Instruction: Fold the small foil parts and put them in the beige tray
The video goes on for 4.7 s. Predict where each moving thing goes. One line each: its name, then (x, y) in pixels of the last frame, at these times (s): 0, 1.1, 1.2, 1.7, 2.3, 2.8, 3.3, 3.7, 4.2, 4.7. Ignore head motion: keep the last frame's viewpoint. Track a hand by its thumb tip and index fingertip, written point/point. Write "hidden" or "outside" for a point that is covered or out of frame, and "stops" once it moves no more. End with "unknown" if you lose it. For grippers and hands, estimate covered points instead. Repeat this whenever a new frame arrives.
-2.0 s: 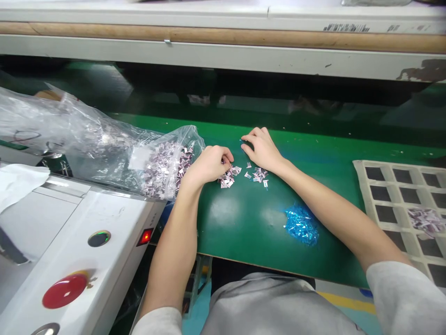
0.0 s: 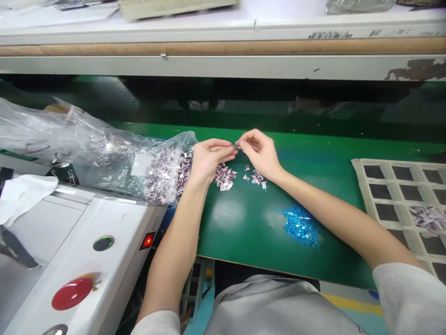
small silver-purple foil part: (236, 147) (237, 149) (239, 158) (241, 167) (241, 167) (241, 167) (241, 167) (241, 167) (241, 167) hidden
small silver-purple foil part: hidden hidden hidden hidden (232, 150) (233, 149) (234, 149) (237, 150) (258, 173) hidden
left hand: (237, 147)/(231, 145) (234, 151)/(227, 140) (228, 154)/(226, 147) (222, 161)/(223, 164) (235, 151)/(232, 150) (238, 152)/(230, 150) (240, 153)/(232, 152) (242, 157)/(235, 151) (240, 175)/(239, 168) (258, 172)/(258, 177)
right hand: (237, 141)/(241, 144) (241, 150)/(237, 143) (243, 159)/(240, 154) (243, 147)/(240, 143) (244, 146)/(241, 145) (236, 145)/(235, 148) (236, 145)/(235, 148) (241, 149)/(237, 143) (265, 175)/(261, 173) (289, 159)/(287, 147)

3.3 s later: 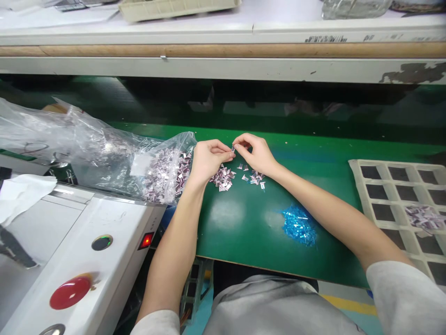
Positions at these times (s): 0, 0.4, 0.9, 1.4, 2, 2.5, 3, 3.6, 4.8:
clear blue film strip: (293, 152) (293, 152) (293, 152) (299, 158) (291, 152) (294, 175) (304, 162) (307, 164) (278, 164)
small silver-purple foil part: (233, 150) (236, 151) (257, 173) hidden hidden hidden hidden hidden hidden
left hand: (238, 153)/(231, 152) (241, 157)/(234, 152) (239, 175)/(238, 168) (257, 172)/(257, 178) (263, 177)/(262, 181) (250, 168)/(254, 173) (263, 179)/(266, 175) (262, 171)/(262, 166) (237, 173)/(235, 173)
right hand: (235, 146)/(234, 148) (240, 149)/(236, 144) (264, 176)/(259, 173) (287, 159)/(286, 148) (288, 152)/(295, 151) (298, 148)/(300, 153) (311, 136)/(316, 139) (287, 147)/(294, 154) (301, 159)/(289, 152)

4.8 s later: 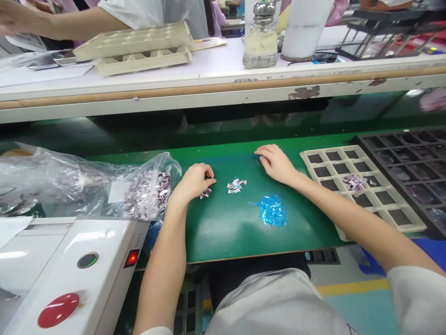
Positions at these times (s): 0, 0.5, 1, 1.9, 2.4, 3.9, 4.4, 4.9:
clear blue film strip: (233, 159) (244, 155) stops
small silver-purple foil part: (213, 181) (238, 171) (244, 171) (244, 171) (246, 169) (252, 177) (254, 181) (254, 181)
left hand: (214, 180)/(212, 180) (241, 170)/(237, 170) (248, 172)/(242, 172) (248, 171)/(243, 172) (252, 173)/(244, 172) (242, 175)/(239, 170) (211, 183)/(210, 182) (217, 176)/(212, 177)
right hand: (263, 157)/(254, 154) (274, 152)/(271, 152) (276, 153)/(271, 152) (277, 153)/(274, 156) (257, 158)/(257, 160) (250, 175)/(249, 170) (263, 163)/(259, 161) (274, 152)/(268, 151)

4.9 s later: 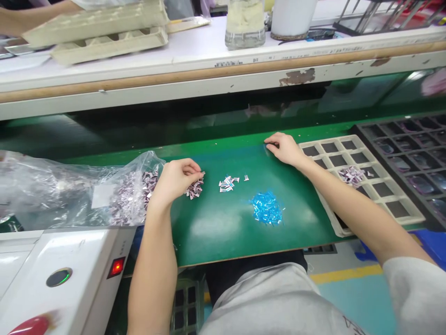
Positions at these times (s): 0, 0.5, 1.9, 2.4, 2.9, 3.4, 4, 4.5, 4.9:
small silver-purple foil part: (202, 174) (230, 172) (230, 171) (230, 168) (238, 170) (240, 168) (246, 172) stops
left hand: (206, 175)/(201, 175) (231, 174)/(227, 173) (233, 173)/(228, 172) (235, 169)/(229, 169) (242, 173)/(237, 173) (244, 174)/(238, 174) (201, 177)/(201, 175) (201, 178)/(204, 180) (201, 173)/(205, 179)
right hand: (268, 146)/(262, 144) (268, 145)/(263, 144) (268, 145)/(265, 146) (262, 145)/(260, 148) (240, 166)/(241, 169) (240, 166)/(239, 164) (248, 173)/(247, 168) (266, 147)/(260, 144) (266, 146)/(261, 144)

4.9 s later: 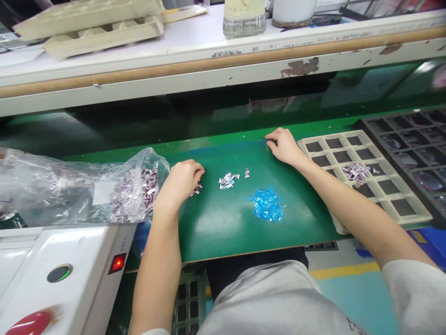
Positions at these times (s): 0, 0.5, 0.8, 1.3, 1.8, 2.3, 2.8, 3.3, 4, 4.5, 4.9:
small silver-purple foil part: hidden (221, 164) (228, 164) (237, 166) (239, 165) (243, 170) stops
small silver-purple foil part: hidden hidden hidden hidden hidden hidden hidden hidden hidden (204, 164) (222, 163)
left hand: (202, 169)/(205, 176) (223, 165)/(221, 165) (232, 167)/(227, 166) (240, 169)/(236, 169) (242, 171)/(238, 172) (215, 164)/(214, 160) (201, 179)/(198, 180) (201, 178)/(198, 179) (196, 169)/(198, 174) (208, 161)/(204, 164) (228, 165)/(220, 164)
right hand: (268, 142)/(262, 140) (270, 142)/(266, 142) (269, 142)/(265, 146) (240, 163)/(240, 164) (241, 163)/(239, 164) (244, 170)/(243, 164) (261, 147)/(258, 142) (266, 142)/(261, 141) (268, 141)/(266, 142) (269, 139)/(266, 141) (252, 145)/(252, 147)

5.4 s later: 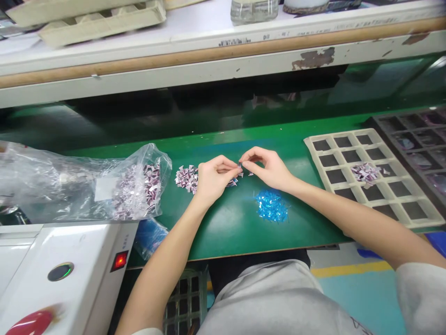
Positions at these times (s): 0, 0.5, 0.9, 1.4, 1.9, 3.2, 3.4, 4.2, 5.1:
small silver-purple foil part: (240, 166) (242, 167) (246, 171) (248, 168) (248, 168) (248, 168) (248, 168) hidden hidden
small silver-purple foil part: hidden hidden hidden hidden (214, 158) (229, 161) (230, 162) (241, 164) (246, 167)
left hand: (243, 169)/(236, 169) (247, 171)/(239, 171) (206, 165)/(206, 163) (192, 161)/(197, 164) (212, 158)/(213, 153) (232, 162)/(227, 163) (233, 163)/(227, 164) (243, 165)/(237, 167) (218, 167)/(220, 162)
right hand: (242, 163)/(243, 165) (242, 167)/(239, 161) (249, 169)/(247, 163) (270, 141)/(266, 138) (270, 140)/(264, 139) (273, 138)/(267, 138) (273, 138)/(269, 139) (243, 161)/(244, 163) (247, 166)/(250, 161)

